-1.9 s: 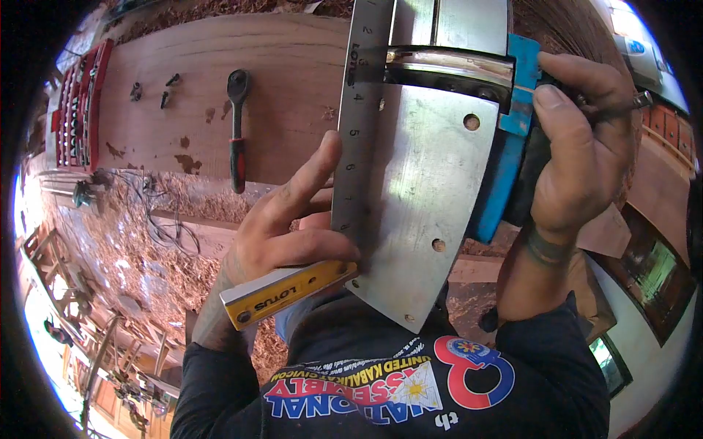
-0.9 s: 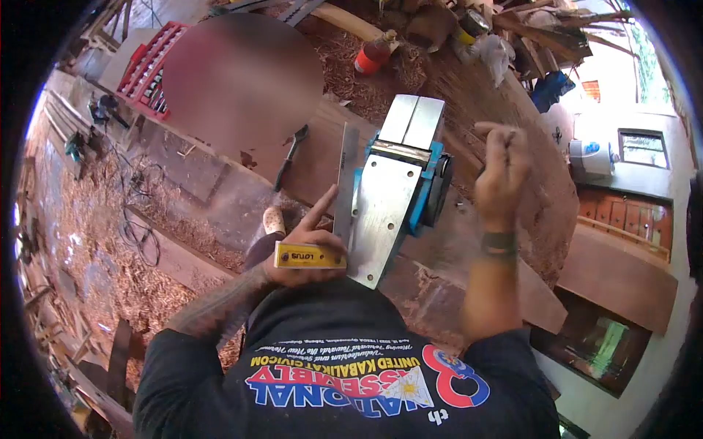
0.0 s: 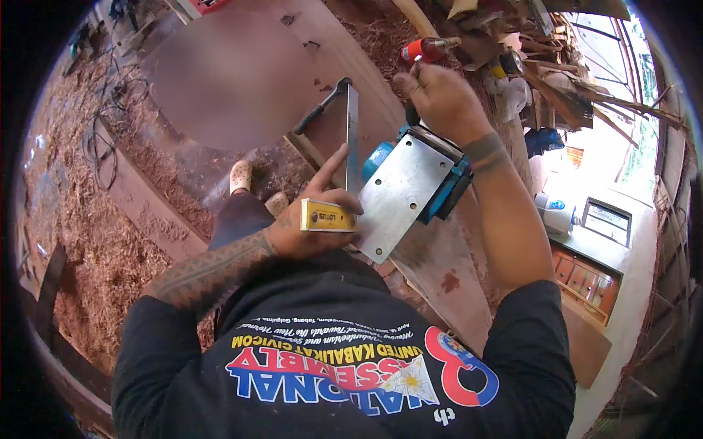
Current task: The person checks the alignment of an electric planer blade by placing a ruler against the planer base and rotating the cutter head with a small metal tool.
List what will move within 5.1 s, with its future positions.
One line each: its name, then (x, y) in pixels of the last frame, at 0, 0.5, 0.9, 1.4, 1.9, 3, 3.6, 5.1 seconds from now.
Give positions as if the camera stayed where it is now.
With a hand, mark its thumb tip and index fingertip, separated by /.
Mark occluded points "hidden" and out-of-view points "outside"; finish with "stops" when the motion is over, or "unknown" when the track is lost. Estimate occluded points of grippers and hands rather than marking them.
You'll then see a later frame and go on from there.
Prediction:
steel try square with yellow handle: (351, 187) (353, 185) (354, 182) (354, 183) (363, 179) (371, 178) stops
small dark-handled metal tool: (413, 93) (422, 86) (432, 78) (442, 83) hidden (492, 173) stops
left hand: (350, 234)/(356, 214) (347, 236)/(356, 217) (348, 234)/(356, 215) (348, 236)/(358, 214) (349, 233)/(357, 213) (357, 213)/(363, 202) (353, 208)/(362, 202) (351, 209)/(367, 200)
right hand: (398, 76)/(412, 79) (412, 65)/(425, 80) (421, 58)/(433, 74) (438, 63)/(444, 76) (483, 151)/(477, 153) (471, 168)/(477, 158) stops

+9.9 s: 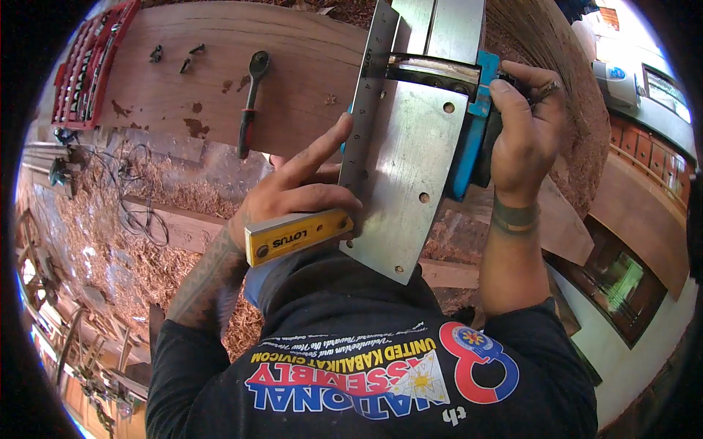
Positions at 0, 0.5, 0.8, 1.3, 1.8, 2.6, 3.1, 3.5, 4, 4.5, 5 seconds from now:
steel try square with yellow handle: (353, 173) (352, 174) (353, 174) (350, 175) (344, 184) (327, 202) (329, 199) (330, 198) (333, 199) (351, 185) (351, 183)
small dark-handled metal tool: (535, 98) (536, 94) (538, 96) (538, 94) (547, 106) outside (322, 26) (294, 11) (576, 9) (535, 89) (530, 91)
planer cutter head with blade: (434, 74) (432, 74) (432, 76) (433, 76) (419, 72) (419, 72) (419, 72) (419, 72) (419, 72) (427, 73) (432, 72)
left hand: (342, 230)/(354, 206) (338, 224)/(349, 200) (338, 227)/(349, 204) (338, 222)/(354, 204) (336, 231)/(347, 214) (337, 251)/(336, 236) (338, 253)/(338, 237) (336, 250)/(336, 233) (335, 251)/(341, 239) (341, 234)/(349, 226) (345, 235)/(349, 218)
right hand: (497, 82)/(505, 73) (505, 86)/(497, 72) (504, 85)/(504, 74) (507, 79)/(506, 69) (565, 73)/(550, 48) outside outside outside unknown

